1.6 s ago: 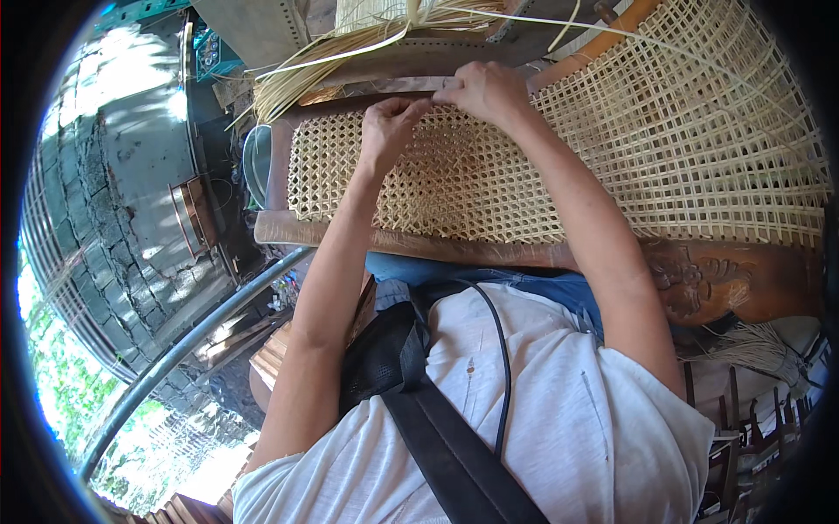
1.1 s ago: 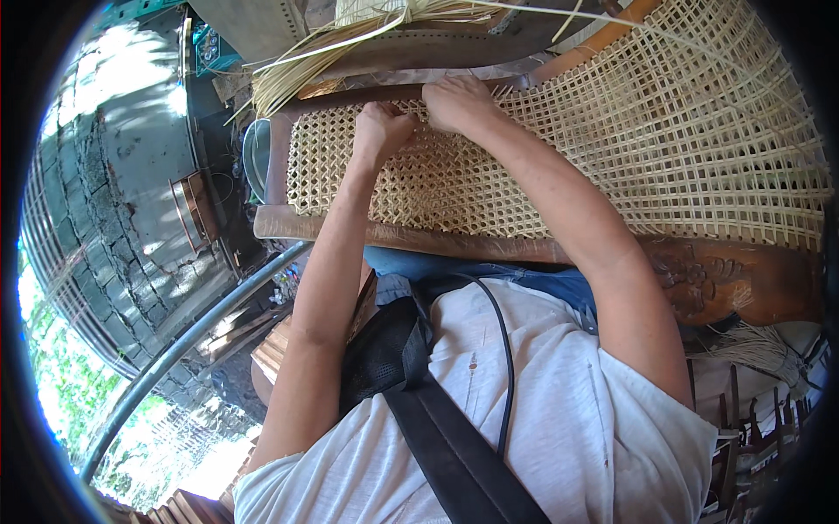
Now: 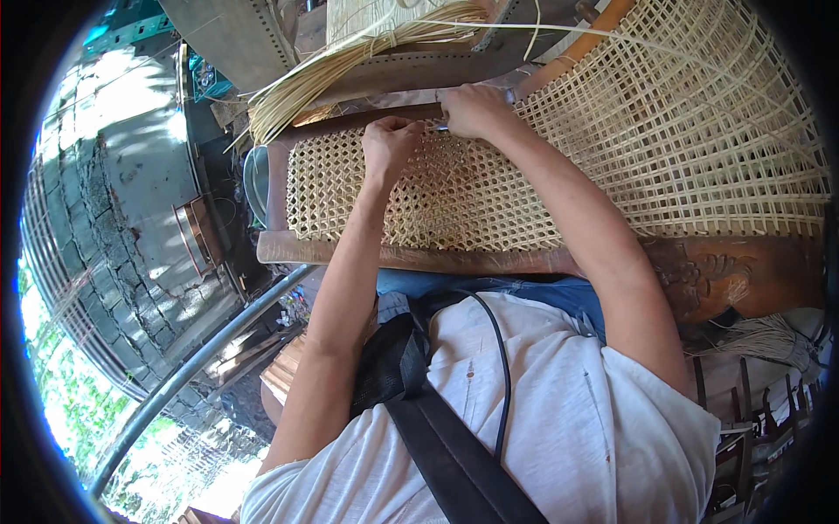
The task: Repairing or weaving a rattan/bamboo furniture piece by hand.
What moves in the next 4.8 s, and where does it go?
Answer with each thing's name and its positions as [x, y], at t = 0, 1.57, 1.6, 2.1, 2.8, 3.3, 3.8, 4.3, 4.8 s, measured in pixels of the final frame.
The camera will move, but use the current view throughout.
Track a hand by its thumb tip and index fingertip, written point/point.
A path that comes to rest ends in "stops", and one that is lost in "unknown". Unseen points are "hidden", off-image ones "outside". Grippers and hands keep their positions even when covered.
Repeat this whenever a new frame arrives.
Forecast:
thin rattan strand: [427, 124] [437, 129] [436, 129] [438, 128] [430, 122] [440, 123] [438, 122] [444, 118] [443, 114]
left hand: [420, 122]/[416, 130] [425, 116]/[429, 126] [425, 119]/[428, 128] [423, 120]/[425, 129] [427, 122]/[431, 128] [429, 120]/[429, 127] [425, 121]/[426, 127] [436, 122]/[432, 129] [436, 135]/[429, 128]
right hand: [447, 117]/[450, 113] [456, 119]/[464, 111] [458, 119]/[463, 112] [460, 130]/[457, 118] [439, 108]/[437, 102] [449, 113]/[446, 101] [446, 117]/[443, 103] [445, 123]/[450, 117] [465, 97]/[472, 90]

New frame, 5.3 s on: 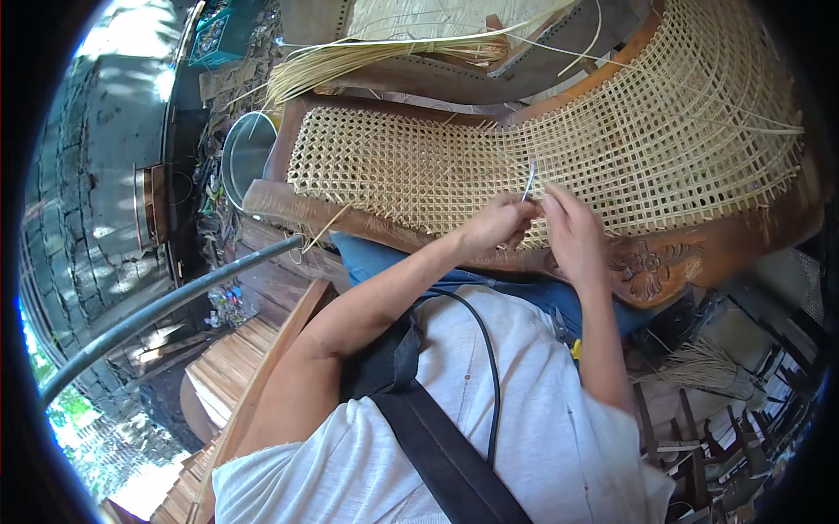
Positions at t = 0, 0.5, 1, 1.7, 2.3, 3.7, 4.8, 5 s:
curved metal weaving tool: [530, 181] [415, 98] [435, 98] [446, 108] [443, 108] [436, 105] [388, 146] [353, 154]
yellow-handled cutters: [569, 338] [582, 366] [502, 285] [490, 148] [489, 142] [475, 146] [473, 140] [463, 134]
thin rattan strand: [328, 227] [328, 227] [447, 123] [445, 128] [444, 127] [432, 131] [405, 168] [387, 172]
left hand: [540, 209]/[544, 214] [424, 126]/[429, 126] [436, 112]/[429, 117] [444, 122]/[431, 127] [443, 123]/[437, 125] [438, 122]/[423, 128] [391, 177]/[396, 177] [366, 183]/[370, 180]
right hand: [551, 204]/[547, 193] [570, 348]/[567, 327] [491, 301]/[484, 284] [471, 140]/[475, 139] [471, 135]/[473, 136] [456, 140]/[445, 135] [460, 138]/[453, 131] [456, 139]/[451, 132]

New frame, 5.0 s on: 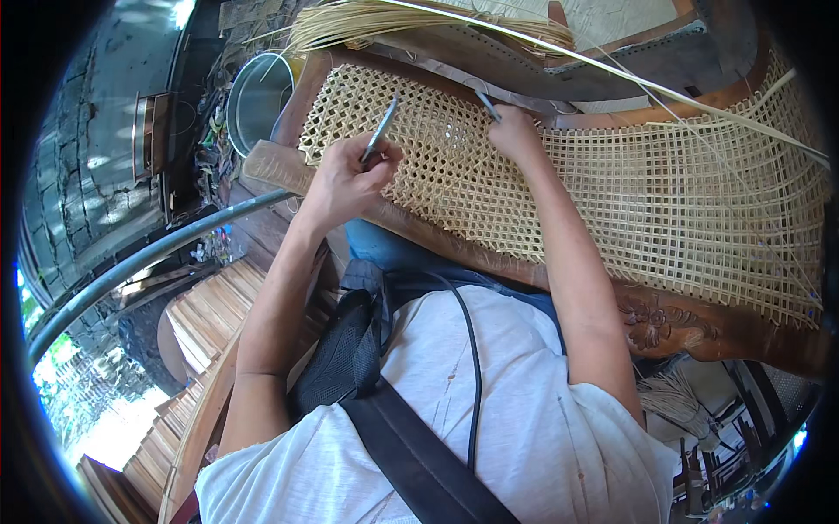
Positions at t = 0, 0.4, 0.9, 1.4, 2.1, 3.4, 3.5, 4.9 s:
curved metal weaving tool: [380, 128] [336, 177] [356, 169] [347, 165] [324, 164] [324, 168] [323, 171] [468, 129]
yellow-handled cutters: [503, 127] [486, 167] [395, 237] [417, 248] [551, 366] stops
thin rattan strand: [410, 147] [361, 188] [367, 188] [363, 186] [367, 180] [366, 173] [364, 178] [382, 166]
left hand: [389, 165]/[394, 161] [342, 193]/[340, 181] [357, 191]/[340, 193] [348, 186]/[338, 189] [353, 182]/[335, 183] [342, 180]/[330, 187] [341, 183]/[329, 188] [335, 202]/[336, 203]
right hand: [491, 126]/[487, 116] [468, 159]/[471, 154] [380, 219]/[381, 224] [404, 234]/[411, 228] [473, 236]/[466, 222] [381, 165]/[395, 166] [379, 169]/[395, 166] [434, 134]/[439, 142]

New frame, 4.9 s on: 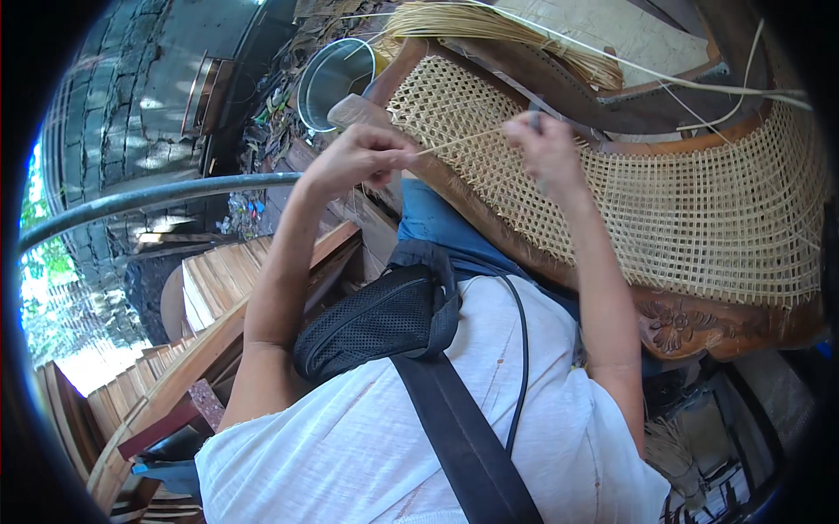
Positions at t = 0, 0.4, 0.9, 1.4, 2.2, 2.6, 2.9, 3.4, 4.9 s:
curved metal weaving tool: [535, 126] [608, 136] [587, 105] [567, 114] [451, 153] [450, 151] [459, 148] [474, 143] [472, 145]
thin rattan strand: [459, 140] [439, 144] [474, 124] [457, 133] [432, 145] [438, 147] [444, 143] [460, 128] [463, 131]
left hand: [412, 159]/[409, 163] [327, 175]/[327, 179] [381, 146]/[378, 152] [384, 155]/[369, 156] [423, 139]/[412, 135] [430, 142]/[421, 141] [433, 143]/[419, 145] [453, 121]/[446, 122] [460, 123]/[445, 126]
right hand: [507, 124]/[509, 133] [585, 124]/[585, 130] [571, 107]/[576, 112] [555, 113]/[562, 115] [466, 151]/[469, 154] [465, 153]/[465, 148] [467, 148]/[481, 151] [478, 143]/[482, 146] [488, 144]/[489, 149]

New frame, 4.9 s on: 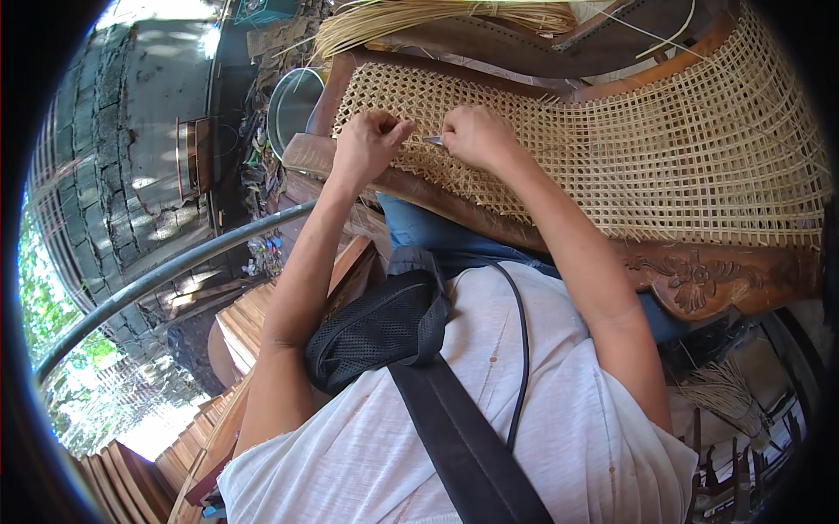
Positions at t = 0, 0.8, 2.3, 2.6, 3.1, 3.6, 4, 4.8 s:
curved metal weaving tool: [434, 140] hidden [437, 136] [442, 132] [448, 127] [444, 128] [460, 113] [489, 87]
thin rattan strand: [418, 130] [425, 134] [433, 134] [456, 114] [437, 121] [439, 129] [456, 117] [427, 145]
left hand: [411, 124]/[400, 130] [420, 141]/[408, 142] [421, 131]/[415, 134] [417, 139]/[416, 134] [430, 113]/[422, 120] [429, 123]/[423, 124] [426, 135]/[425, 133] [369, 176]/[364, 179]
right hand: [449, 134]/[454, 138] [431, 136]/[451, 137] [445, 126]/[456, 129] [468, 109]/[499, 110] [468, 126]/[469, 127] [464, 122]/[462, 121] [470, 111]/[498, 108] [483, 91]/[494, 100]

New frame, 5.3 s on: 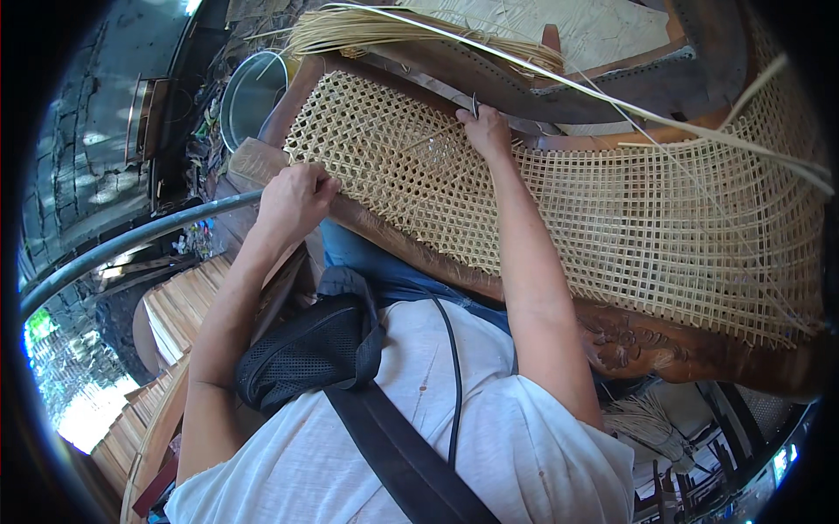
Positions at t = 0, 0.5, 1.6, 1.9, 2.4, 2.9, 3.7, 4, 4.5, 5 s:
curved metal weaving tool: [475, 106] [503, 90] [410, 148] hidden hidden hidden hidden hidden hidden hidden
thin rattan strand: [404, 152] [461, 113] [402, 145] [409, 146] [454, 111] [409, 136] [450, 123] [444, 116] [417, 131] [433, 134]
left hand: [335, 183]/[322, 189] [443, 121]/[438, 115] [396, 139]/[385, 134] [400, 148]/[386, 143] [443, 114]/[433, 117] [399, 130]/[385, 132] [411, 144]/[404, 137] [440, 115]/[429, 118] [407, 126]/[397, 131] [416, 138]/[408, 134]
right hand: [460, 111]/[473, 113] [472, 94]/[484, 107] [430, 143]/[423, 137] [414, 147]/[434, 145] [470, 109]/[485, 121] [437, 137]/[430, 134] [475, 116]/[498, 118] [452, 117]/[467, 124] [439, 131]/[435, 126] [446, 130]/[464, 125]

